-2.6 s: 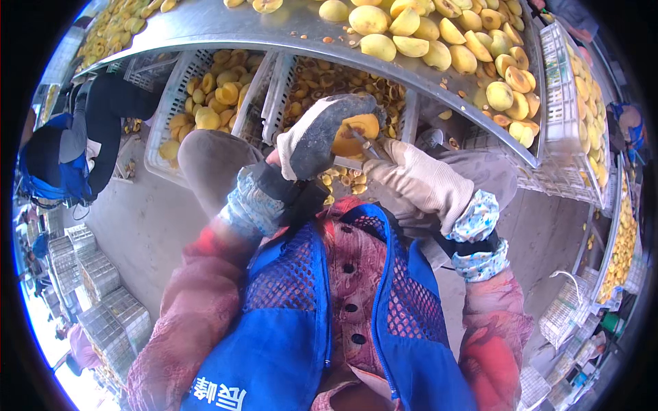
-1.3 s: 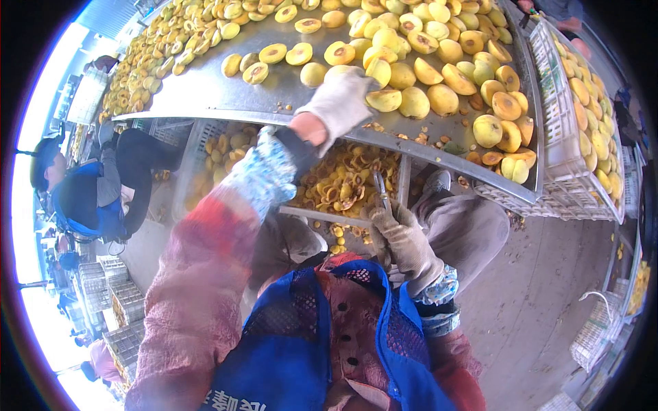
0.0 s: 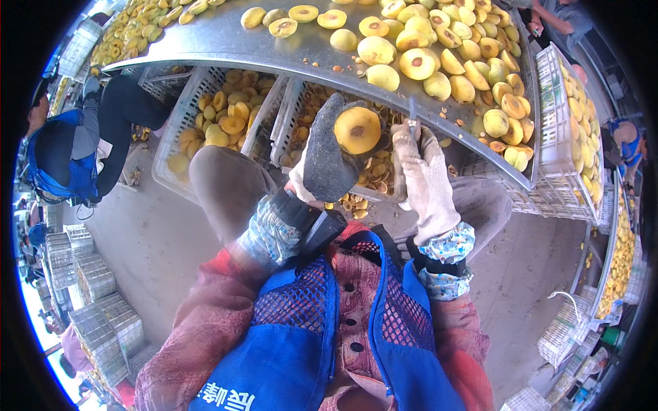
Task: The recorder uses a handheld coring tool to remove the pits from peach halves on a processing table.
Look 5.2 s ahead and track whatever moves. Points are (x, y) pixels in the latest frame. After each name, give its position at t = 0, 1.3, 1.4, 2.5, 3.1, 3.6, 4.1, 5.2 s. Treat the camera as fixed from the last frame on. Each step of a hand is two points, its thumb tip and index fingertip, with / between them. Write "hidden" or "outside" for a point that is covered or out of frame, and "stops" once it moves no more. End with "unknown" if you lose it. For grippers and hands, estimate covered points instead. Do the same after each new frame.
metal coring tool: (413, 116) (359, 176) (359, 176) (359, 147) (397, 156) (419, 152) (364, 155) (353, 166)
yellow peach half: (357, 130) (353, 159) (354, 160) (273, 117) hidden hidden hidden hidden
yellow peach half: (382, 77) (382, 77) (382, 77) (382, 77) (387, 79) (370, 70) (344, 141) (341, 150)
left hand: (371, 151)/(346, 104) (357, 164)/(360, 144) (358, 166)/(362, 144) (291, 129)/(271, 98) (383, 82)/(375, 68) (381, 100)/(382, 63) (363, 165)/(345, 115) (351, 170)/(350, 135)
right hand: (395, 136)/(392, 137) (357, 201)/(363, 193) (357, 202)/(361, 197) (355, 162)/(345, 173) (391, 168)/(381, 174) (411, 166)/(399, 168) (356, 171)/(367, 166) (348, 185)/(355, 174)

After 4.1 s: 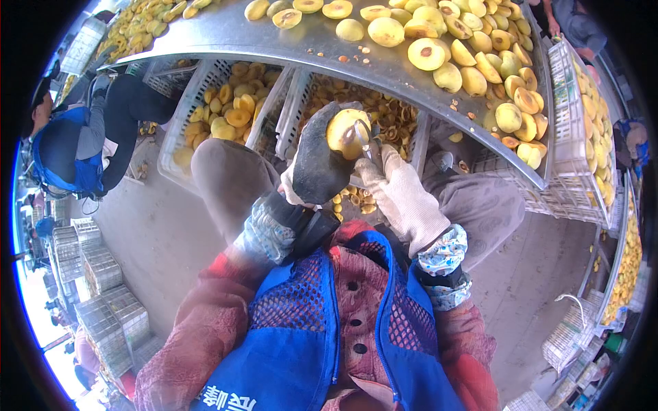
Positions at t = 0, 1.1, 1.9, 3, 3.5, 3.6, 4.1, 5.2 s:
metal coring tool: (370, 147) (358, 158) (354, 154) (362, 177) (362, 181) (360, 184) (359, 180) (372, 164)
yellow peach half: (349, 133) (346, 142) (343, 137) (350, 164) (351, 165) (352, 169) (352, 159) hidden
left hand: (368, 157)/(349, 106) (357, 163)/(355, 126) (351, 162)/(345, 120) (340, 173)/(363, 143) (341, 178)/(355, 147) (347, 174)/(366, 149) (343, 171)/(349, 135) (195, 71)/(193, 65)
right hand: (361, 164)/(374, 159) (353, 178)/(361, 167) (342, 176)/(350, 174) (360, 196)/(359, 207) (361, 197)/(364, 216) (352, 200)/(363, 213) (365, 188)/(355, 216) (363, 184)/(359, 189)

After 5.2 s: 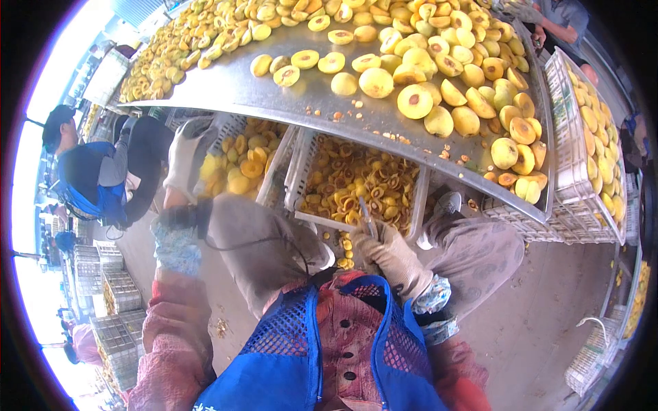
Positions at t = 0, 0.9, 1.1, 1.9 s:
metal coring tool: (367, 217) (402, 201) (386, 195) (354, 206)
yellow peach half: (376, 82) (349, 140) (338, 178) (333, 199)
left hand: (210, 130)/(209, 122) (333, 116)/(355, 119) (359, 191)/(336, 153) (344, 202)/(347, 193)
right hand: (357, 236)/(356, 240) (389, 217)/(381, 219) (379, 211)/(374, 217) (347, 226)/(371, 215)

